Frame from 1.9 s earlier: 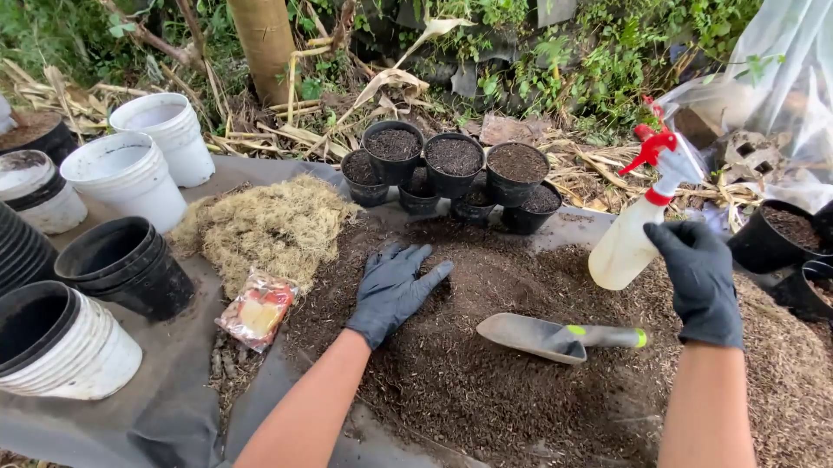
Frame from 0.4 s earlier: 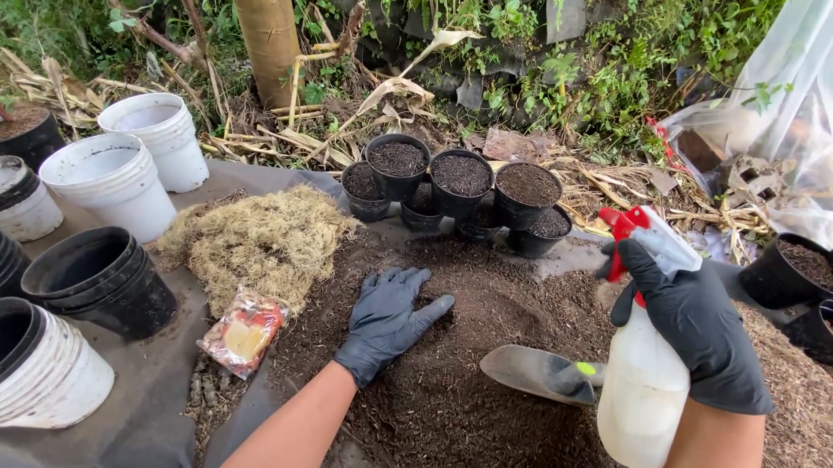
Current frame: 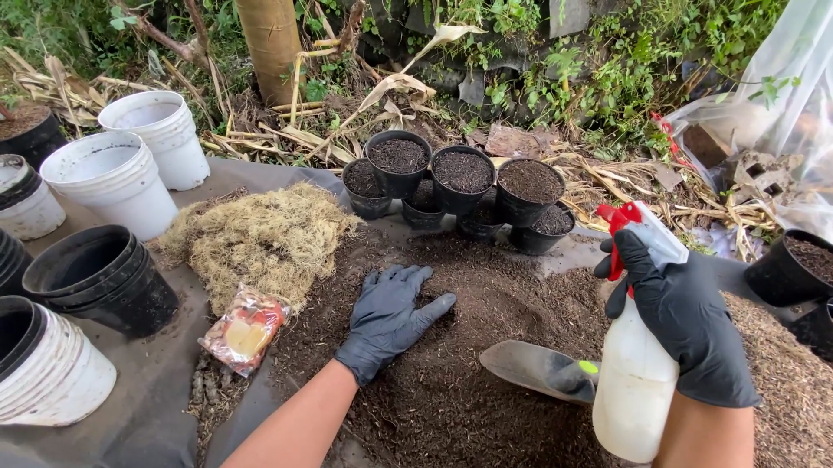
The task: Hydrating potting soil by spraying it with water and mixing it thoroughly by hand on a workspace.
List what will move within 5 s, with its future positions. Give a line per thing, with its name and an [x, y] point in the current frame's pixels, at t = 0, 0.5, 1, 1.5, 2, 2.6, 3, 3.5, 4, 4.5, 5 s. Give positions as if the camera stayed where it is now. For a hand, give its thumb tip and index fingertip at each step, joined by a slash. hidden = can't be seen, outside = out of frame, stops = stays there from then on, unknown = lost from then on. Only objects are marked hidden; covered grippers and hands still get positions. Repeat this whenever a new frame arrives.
white spray bottle with red trigger: [639, 344] [630, 340] [621, 333] [618, 337] [626, 332] [628, 330] [624, 325] [628, 307] [621, 273] [608, 263] [641, 246]
right hand: [622, 233]/[611, 254] [618, 234]/[600, 267] [605, 236]/[588, 251] [588, 239]/[579, 275] [606, 230]/[596, 260] [615, 226]/[600, 260] [599, 233]/[597, 259] [596, 210]/[599, 270] [542, 166]/[571, 210] [539, 159]/[571, 202] [571, 146]/[625, 186]

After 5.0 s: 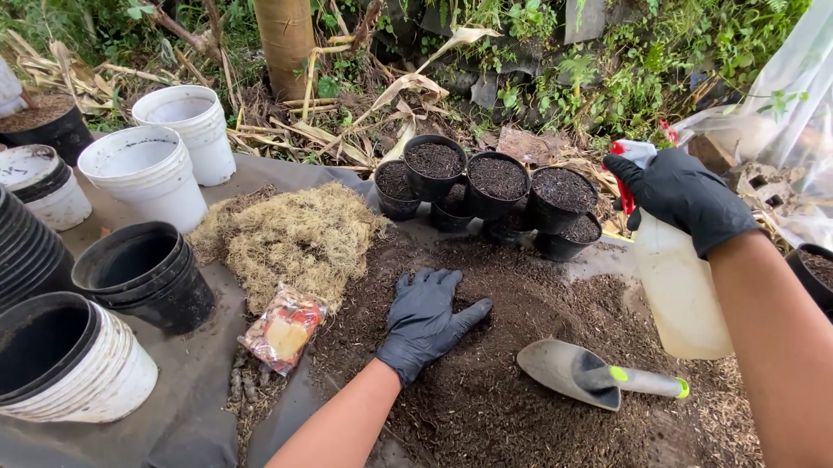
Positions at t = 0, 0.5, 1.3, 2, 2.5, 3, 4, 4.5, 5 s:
white spray bottle with red trigger: [670, 257] [649, 248] [697, 289] [661, 266] [654, 289] [725, 267] [685, 250] stops
left hand: [488, 307]/[462, 273] [487, 307]/[461, 271] [489, 307]/[461, 274] [486, 308]/[460, 273] [487, 308]/[461, 272] [489, 306]/[461, 273] [492, 304]/[465, 271] [487, 293]/[456, 254] [456, 270]/[448, 252]
right hand: [604, 158]/[655, 198] [588, 149]/[628, 177] [622, 187]/[668, 218] [605, 159]/[641, 204] [591, 171]/[605, 222] [732, 196]/[746, 179] [670, 255]/[700, 232] [589, 290]/[598, 274] [598, 362]/[579, 293]

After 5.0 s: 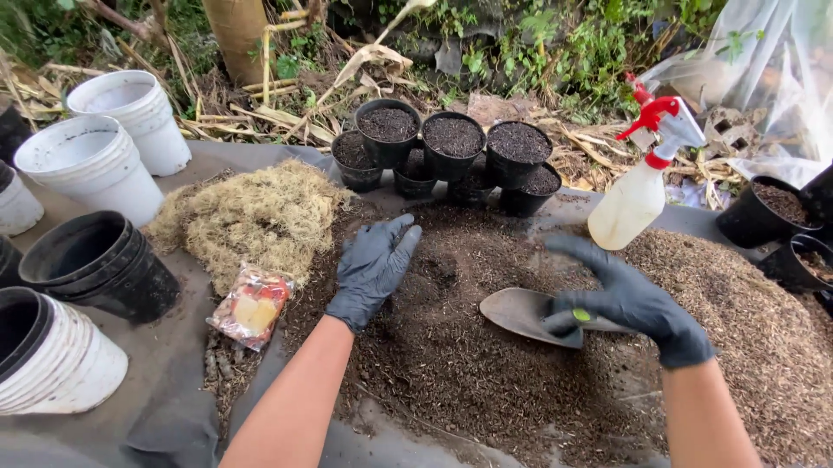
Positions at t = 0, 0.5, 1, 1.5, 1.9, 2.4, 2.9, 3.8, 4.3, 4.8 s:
metal trowel with gray and green handle: [560, 316] [581, 283] [567, 238] [547, 254] [549, 286] [594, 253] [618, 365] [486, 361] [628, 318] [575, 306]
pile of dark potting soil: [469, 325] [469, 327] [474, 325] [470, 317] [470, 330] [472, 326] [468, 323] [479, 312] [465, 321] [468, 323]
left hand: [418, 231]/[412, 216] [423, 223]/[417, 212] [488, 209]/[464, 197] [436, 257]/[456, 214] [454, 275]/[427, 251] [425, 222]/[419, 202] [440, 209]/[441, 201] [428, 243]/[422, 242] [393, 297]/[360, 248] [412, 282]/[405, 269]
right hand: [553, 300]/[537, 240] [582, 304]/[600, 252] [561, 235]/[593, 246] [533, 262]/[559, 255] [568, 284]/[559, 288] [612, 261]/[607, 241] [629, 406]/[633, 330] [522, 372]/[455, 378] [625, 359]/[641, 305] [570, 327]/[575, 330]

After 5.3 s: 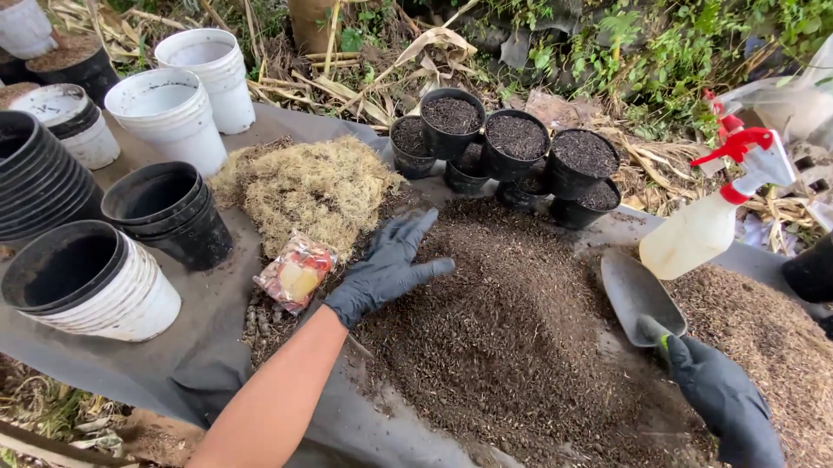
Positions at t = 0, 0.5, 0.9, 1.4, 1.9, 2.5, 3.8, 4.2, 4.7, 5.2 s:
pile of dark potting soil: [495, 328] [499, 335] [511, 325] [496, 335] [496, 326] [493, 334] [492, 351] [500, 330] [502, 333] [510, 317]
left hand: [449, 258]/[434, 206] [479, 353]/[511, 258] [508, 277]/[536, 212] [482, 215]/[476, 204] [458, 208]/[464, 200] [468, 237]/[475, 211] [473, 247]/[474, 232] [444, 225]/[471, 225] [440, 226]/[462, 233] [446, 215]/[443, 239]
right hand: [658, 326]/[671, 361] [501, 360]/[503, 270] [543, 284]/[537, 221] [532, 248]/[533, 232] [529, 219]/[514, 211] [489, 318]/[469, 261] [537, 317]/[513, 276] [481, 452]/[448, 417] [457, 326]/[446, 309] [403, 313]/[381, 299]

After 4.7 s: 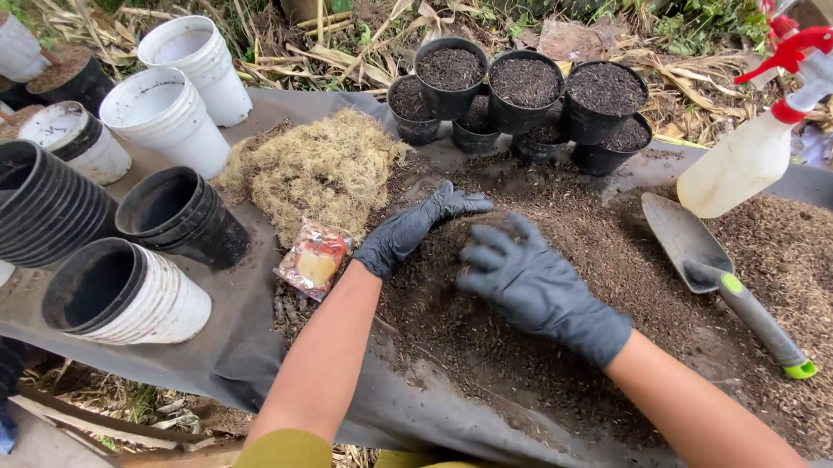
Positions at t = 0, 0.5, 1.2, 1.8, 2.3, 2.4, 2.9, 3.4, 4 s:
pile of dark potting soil: [527, 292] [534, 276] [535, 289] [525, 286] [515, 297] [516, 297] [514, 301] [530, 312] [528, 311]
left hand: [449, 191]/[476, 194] [454, 179]/[457, 203] [485, 200]/[479, 189] [480, 166]/[495, 156] [486, 194]/[486, 171] [483, 191]/[486, 168] [495, 216]/[481, 164] [512, 225]/[514, 234] [508, 326]/[521, 236]
right hand: [480, 290]/[467, 274] [424, 283]/[400, 272] [606, 270]/[639, 232] [571, 163]/[573, 156] [526, 227]/[513, 203] [531, 210]/[518, 200] [473, 234]/[462, 205] [557, 251]/[562, 197] [541, 332]/[510, 252]

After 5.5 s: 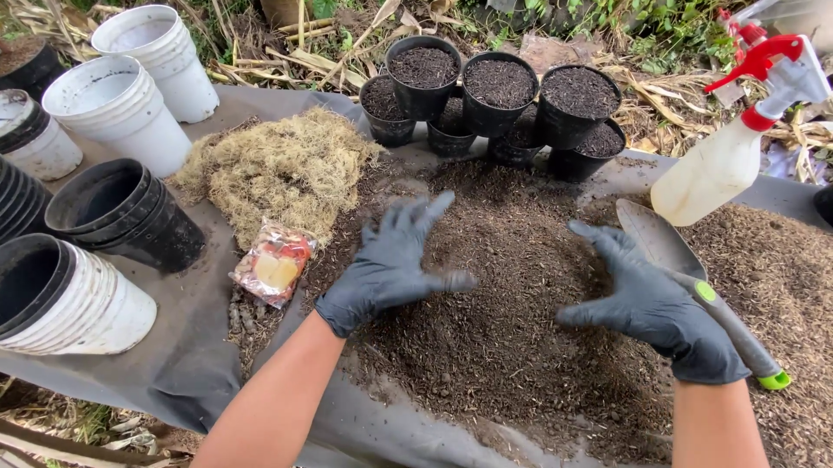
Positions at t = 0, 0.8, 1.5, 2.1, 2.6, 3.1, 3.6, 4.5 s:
pile of dark potting soil: [501, 306] [491, 308] [491, 312] [489, 321] [498, 312] [497, 311] [485, 310] [504, 308]
left hand: [475, 284]/[457, 195] [441, 220]/[434, 178] [429, 207]/[421, 177] [484, 322]/[492, 235] [466, 271]/[477, 234] [427, 237]/[438, 253] [422, 210]/[434, 192] [446, 315]/[456, 204]
right hand: [556, 316]/[561, 223] [553, 216]/[551, 194] [465, 187]/[459, 172] [514, 325]/[492, 261] [537, 283]/[525, 250] [567, 277]/[555, 274] [467, 325]/[458, 275] [550, 340]/[573, 240]

